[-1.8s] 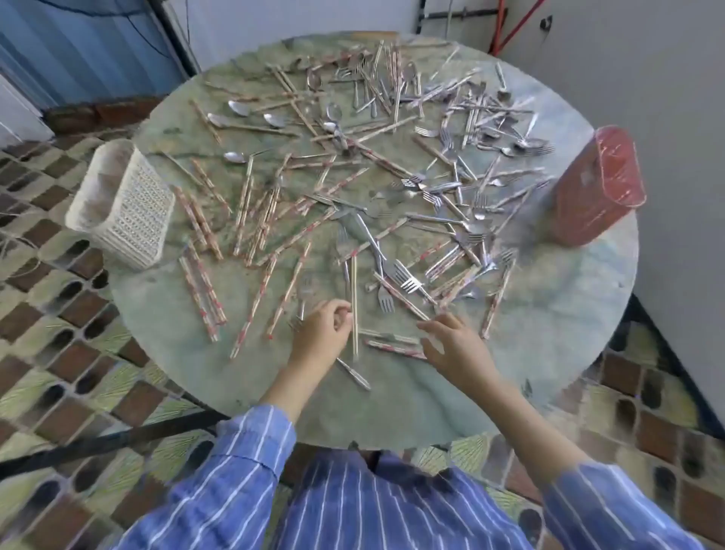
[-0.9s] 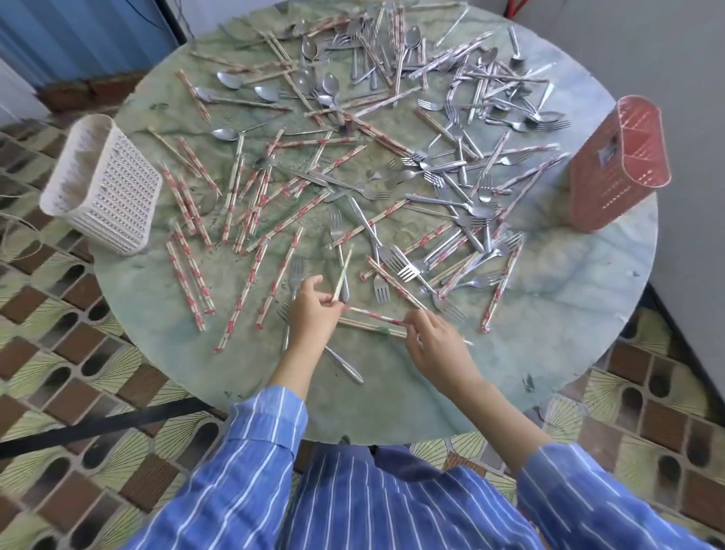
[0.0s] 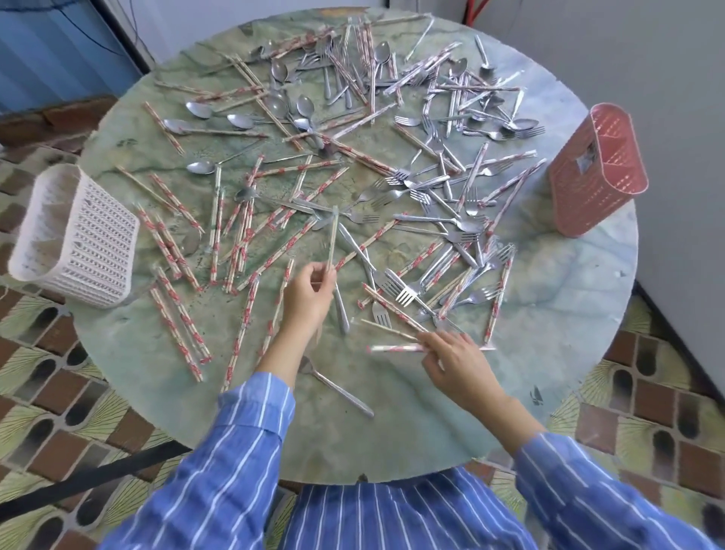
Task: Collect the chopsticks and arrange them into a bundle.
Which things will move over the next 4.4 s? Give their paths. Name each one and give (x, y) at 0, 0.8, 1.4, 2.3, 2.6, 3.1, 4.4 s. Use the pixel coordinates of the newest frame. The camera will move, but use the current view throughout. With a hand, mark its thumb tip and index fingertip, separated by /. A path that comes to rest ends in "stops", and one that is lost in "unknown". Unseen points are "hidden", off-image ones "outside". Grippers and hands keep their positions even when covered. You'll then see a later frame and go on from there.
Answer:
wrapped chopsticks bundle: (431, 348) (420, 338) (459, 349) (485, 306) (523, 298) (525, 279) (506, 307)
green-print wrapped chopsticks: (328, 263) (339, 269) (285, 270) (372, 246) (403, 243) (417, 244) (434, 231)
left hand: (334, 271)/(332, 274) (334, 275)/(335, 272) (289, 286)/(290, 274) (386, 257)/(380, 258) (412, 255)/(407, 253) (416, 259)/(416, 258) (456, 233)/(443, 242)
right hand: (429, 353)/(420, 342) (429, 352)/(424, 338) (456, 345)/(450, 330) (470, 298)/(469, 302) (504, 283)/(506, 287) (506, 279)/(508, 284) (478, 291)/(489, 294)

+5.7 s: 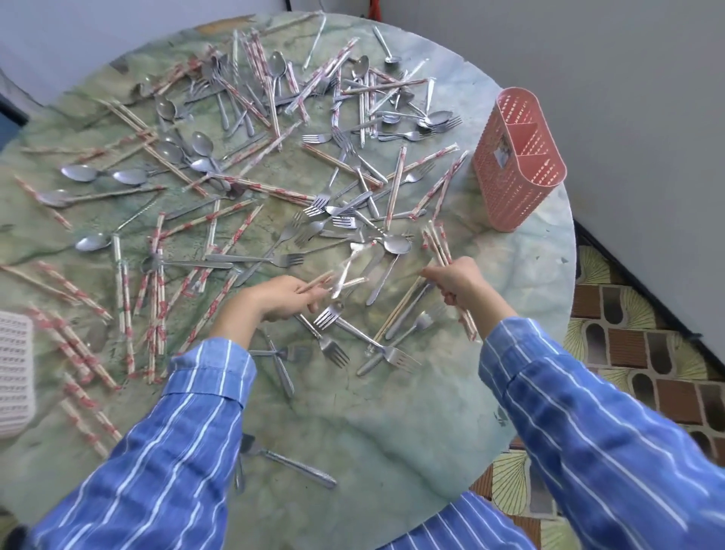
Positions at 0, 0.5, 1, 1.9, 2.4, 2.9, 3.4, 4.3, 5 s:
wrapped chopsticks bundle: (451, 281) (443, 283) (482, 196) (457, 212) (468, 210) (479, 200) (464, 194) (470, 259) (458, 356)
green-print wrapped chopsticks: (308, 289) (282, 278) (355, 214) (398, 169) (418, 169) (429, 158) (413, 178) hidden hidden
left hand: (325, 290)/(315, 311) (297, 285)/(296, 294) (372, 200)/(372, 207) (403, 180)/(396, 184) (434, 179)/(417, 180) (431, 168)/(425, 173) (426, 162)/(425, 177) (398, 265)/(405, 279) (374, 372)/(409, 365)
right hand: (422, 273)/(434, 281) (423, 275)/(428, 282) (470, 192)/(474, 195) (432, 201)/(444, 211) (453, 201)/(451, 205) (466, 196)/(459, 190) (457, 157)/(438, 174) (461, 231)/(462, 221) (438, 342)/(435, 349)

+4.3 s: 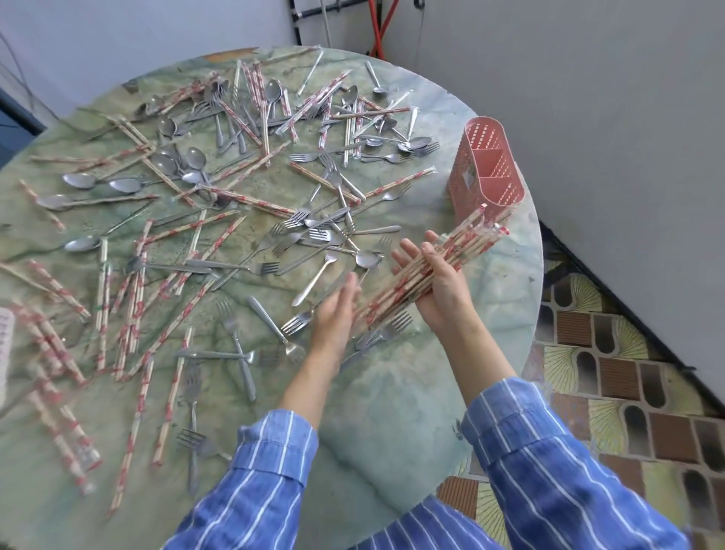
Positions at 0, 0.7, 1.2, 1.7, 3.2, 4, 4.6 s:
wrapped chopsticks bundle: (428, 272) (413, 346) (458, 363) (459, 347) (437, 338) (447, 339) (442, 343)
metal fork: (368, 346) (368, 346) (368, 346) (371, 330) (330, 307) stops
left hand: (356, 274)/(368, 289) (331, 379)/(364, 374) (373, 368)/(379, 360) (381, 323)/(378, 309) (423, 306)/(402, 261) (432, 318)/(411, 276) (439, 357)/(409, 303)
right hand: (420, 245)/(422, 236) (387, 348)/(384, 356) (435, 365)/(427, 371) (443, 348)/(441, 350) (459, 323)/(455, 316) (463, 313)/(456, 309) (451, 333)/(450, 308)

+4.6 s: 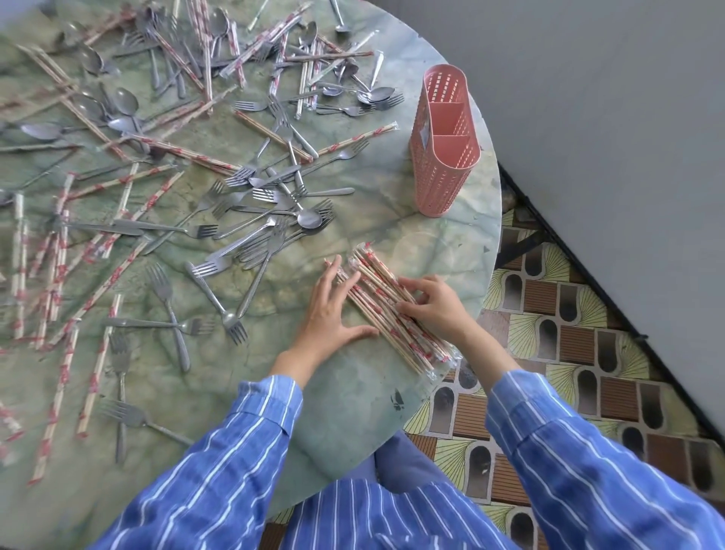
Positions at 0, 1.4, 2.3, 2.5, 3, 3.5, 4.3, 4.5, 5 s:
wrapped chopsticks bundle: (394, 312) (381, 291) stops
wrapped chopsticks bunch: (274, 136) (274, 136) (286, 145) (264, 137) (189, 156) (174, 219) outside outside outside
wrapped chopsticks bunch: (355, 139) (355, 139) (355, 139) (348, 131) (346, 99) (314, 138) (146, 370) (111, 376) (103, 367)
red-print wrapped chopsticks: (56, 399) (56, 399) (56, 399) (56, 399) (56, 399) (56, 399) (56, 399) (56, 399) (22, 452)
red-print wrapped chopsticks: (99, 365) (99, 365) (99, 365) (99, 365) (99, 365) (99, 365) (99, 365) (99, 365) (115, 363)
left hand: (381, 327)/(356, 271) (290, 157)/(287, 150) (269, 142)/(269, 138) (249, 139)/(253, 133) (182, 165)/(183, 148) (177, 226)/(185, 235) outside/(6, 450) (13, 409)/(15, 419) outside/(4, 421)
right hand: (396, 303)/(399, 276) (341, 103)/(330, 102) (346, 139)/(343, 139) (348, 133)/(346, 129) (344, 101)/(333, 101) (309, 139)/(300, 138) (131, 366)/(125, 379) (83, 378)/(88, 393) (84, 372)/(86, 391)

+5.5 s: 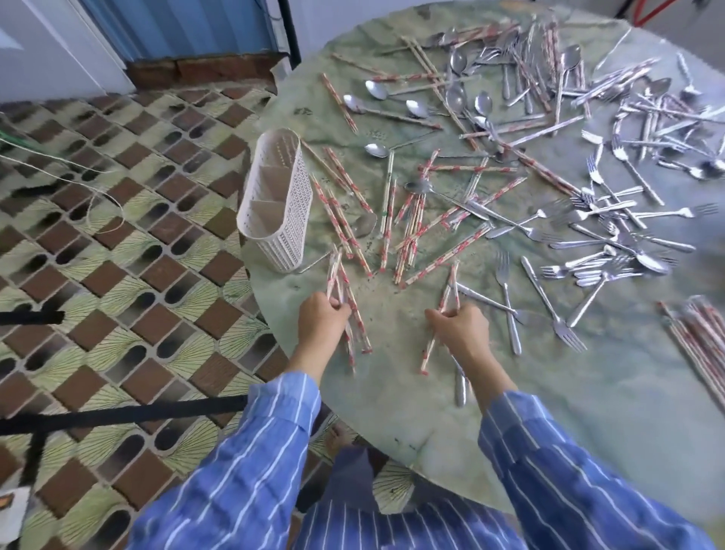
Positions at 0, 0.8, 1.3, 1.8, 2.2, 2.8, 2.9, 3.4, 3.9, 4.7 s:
wrapped chopsticks bunch: (333, 289) (319, 294) (376, 243) (435, 211) (411, 226) (387, 186) (391, 184) (403, 189) (401, 188) (371, 186)
wrapped chopsticks bunch: (455, 318) (362, 293) (449, 325) (507, 280) (477, 254) (503, 248) (494, 251) (446, 214) (492, 224) (427, 219)
red-print wrapped chopsticks: (447, 254) (447, 254) (447, 254) (447, 254) (436, 264) hidden hidden hidden hidden hidden
metal spoon: (453, 202) (453, 202) (453, 202) (453, 202) (453, 202) (453, 202) (453, 202) (428, 195) (467, 204) (478, 214)
left hand: (345, 306)/(340, 312) (323, 289)/(328, 290) (393, 237)/(383, 250) (439, 223)/(429, 217) (416, 233)/(398, 243) (404, 181)/(395, 196) (406, 180)/(396, 191) (412, 205)/(399, 205) (410, 197)/(395, 199) (382, 185)/(383, 178)
right hand: (432, 312)/(439, 332) (350, 310)/(359, 318) (440, 319)/(431, 321) (488, 256)/(496, 267) (461, 238)/(462, 260) (498, 239)/(490, 242) (493, 230)/(494, 232) (429, 216)/(433, 220) (475, 224)/(474, 232) (414, 225)/(417, 234)

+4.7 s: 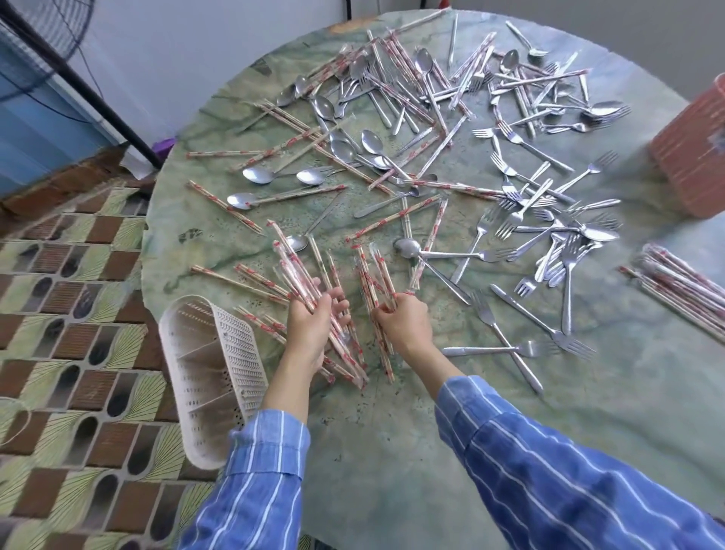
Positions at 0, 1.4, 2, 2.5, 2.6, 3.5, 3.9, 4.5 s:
wrapped chopsticks bunch: (315, 301) (303, 303) (333, 254) (391, 206) (392, 206) (411, 202) (394, 210) (370, 252)
wrapped chopsticks bunch: (385, 295) (355, 294) (437, 284) (462, 244) (455, 239) (506, 240) (524, 243) (464, 261)
left hand: (326, 295)/(322, 286) (306, 274)/(309, 290) (357, 231)/(346, 255) (395, 221)/(385, 211) (391, 223)/(385, 215) (423, 216)/(398, 212) (410, 218)/(392, 219) (396, 232)/(398, 247)
right hand: (377, 309)/(384, 317) (349, 305)/(366, 313) (425, 283)/(418, 292) (446, 232)/(445, 235) (432, 225)/(438, 239) (493, 218)/(501, 225) (520, 222)/(517, 225) (455, 240)/(452, 243)

